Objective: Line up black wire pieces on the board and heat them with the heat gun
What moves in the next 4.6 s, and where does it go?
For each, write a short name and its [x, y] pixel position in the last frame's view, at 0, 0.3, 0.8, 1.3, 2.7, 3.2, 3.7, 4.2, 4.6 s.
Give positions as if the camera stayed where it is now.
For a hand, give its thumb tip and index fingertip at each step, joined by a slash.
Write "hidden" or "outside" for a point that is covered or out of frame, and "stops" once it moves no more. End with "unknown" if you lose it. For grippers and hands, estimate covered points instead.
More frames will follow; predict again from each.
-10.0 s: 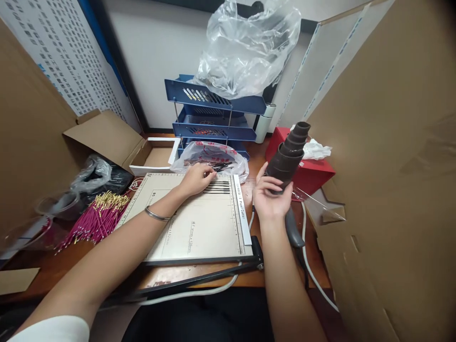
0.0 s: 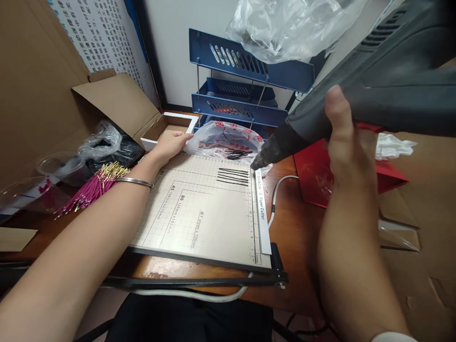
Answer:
dark gray heat gun: [354, 84] [352, 92] [365, 87] [367, 87] [346, 89] [357, 84] [349, 91] [352, 90] [351, 87]
left hand: [193, 135]/[180, 143] [193, 135]/[181, 144] [246, 198]/[236, 165] [227, 179]/[221, 154] [220, 166]/[213, 154] [222, 172]/[217, 155] [232, 186]/[226, 165] [230, 190]/[226, 170] [225, 190]/[220, 170]
right hand: [324, 104]/[330, 78] [334, 99]/[329, 88] [338, 94]/[345, 81] [340, 92]/[340, 79] [317, 98]/[320, 80] [321, 95]/[337, 69] [319, 97]/[330, 82] [328, 95]/[332, 80] [326, 94]/[330, 76]

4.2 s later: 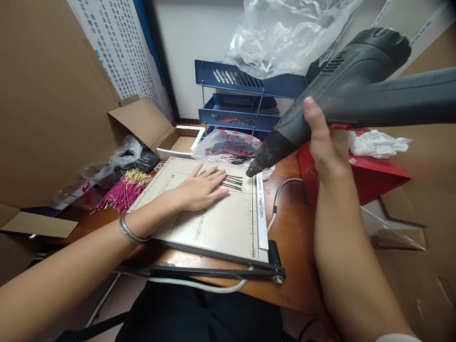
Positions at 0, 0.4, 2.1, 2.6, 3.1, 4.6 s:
dark gray heat gun: [330, 97] [328, 94] hidden hidden [326, 91] [311, 160]
left hand: [231, 190]/[229, 174] [226, 190]/[224, 173] [220, 196]/[212, 205] [225, 197]/[221, 190] [229, 202]/[227, 179] [304, 195]/[280, 202]

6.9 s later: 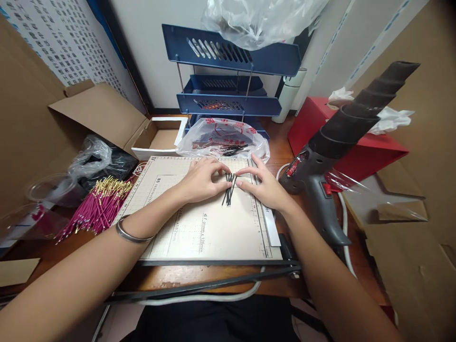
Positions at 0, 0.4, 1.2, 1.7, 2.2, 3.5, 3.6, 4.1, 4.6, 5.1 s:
left hand: [234, 184]/[231, 176] [223, 177]/[221, 175] [204, 145]/[199, 167] [199, 138]/[198, 159] [232, 184]/[220, 191] [231, 193]/[231, 191] [232, 192]/[232, 191] [233, 183]/[233, 187] [235, 185]/[235, 185] [235, 188]/[236, 185]
right hand: [235, 183]/[235, 175] [236, 188]/[236, 175] [238, 211]/[243, 218] [243, 213]/[244, 223] [251, 192]/[252, 197] [246, 181]/[259, 151] [246, 183]/[260, 150] [247, 186]/[257, 151] [246, 187]/[256, 152] [245, 184]/[254, 153]

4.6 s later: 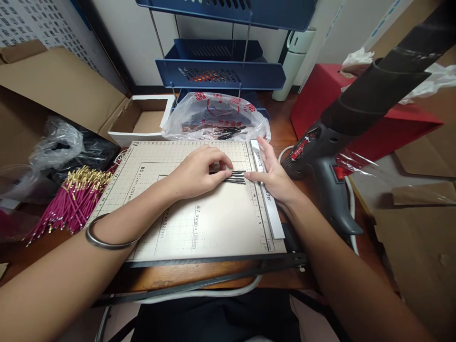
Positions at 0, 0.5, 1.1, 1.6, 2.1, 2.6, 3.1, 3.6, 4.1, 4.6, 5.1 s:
bunch of black wire pieces: [232, 176] [232, 176] [228, 172] [228, 171] [225, 196] [208, 203] [141, 115] hidden hidden hidden hidden
second bunch of black wire pieces: hidden hidden hidden hidden hidden hidden hidden hidden [232, 127] [233, 127] [224, 110]
left hand: [231, 172]/[230, 172] [231, 176]/[232, 171] [227, 170]/[227, 172] [221, 177]/[219, 175] [206, 193]/[208, 200] [196, 201]/[198, 208] [139, 119]/[145, 123] [156, 125]/[153, 126] [224, 135]/[226, 135] [226, 132]/[225, 134] [219, 115]/[219, 120]
right hand: [244, 174]/[254, 132] [243, 170]/[252, 134] [246, 169]/[251, 137] [251, 164]/[253, 137] [251, 164]/[252, 137] [249, 165]/[253, 140] [250, 162]/[252, 137] [249, 160]/[251, 138] [246, 157]/[250, 137] [248, 154]/[250, 137] [250, 154]/[251, 138]

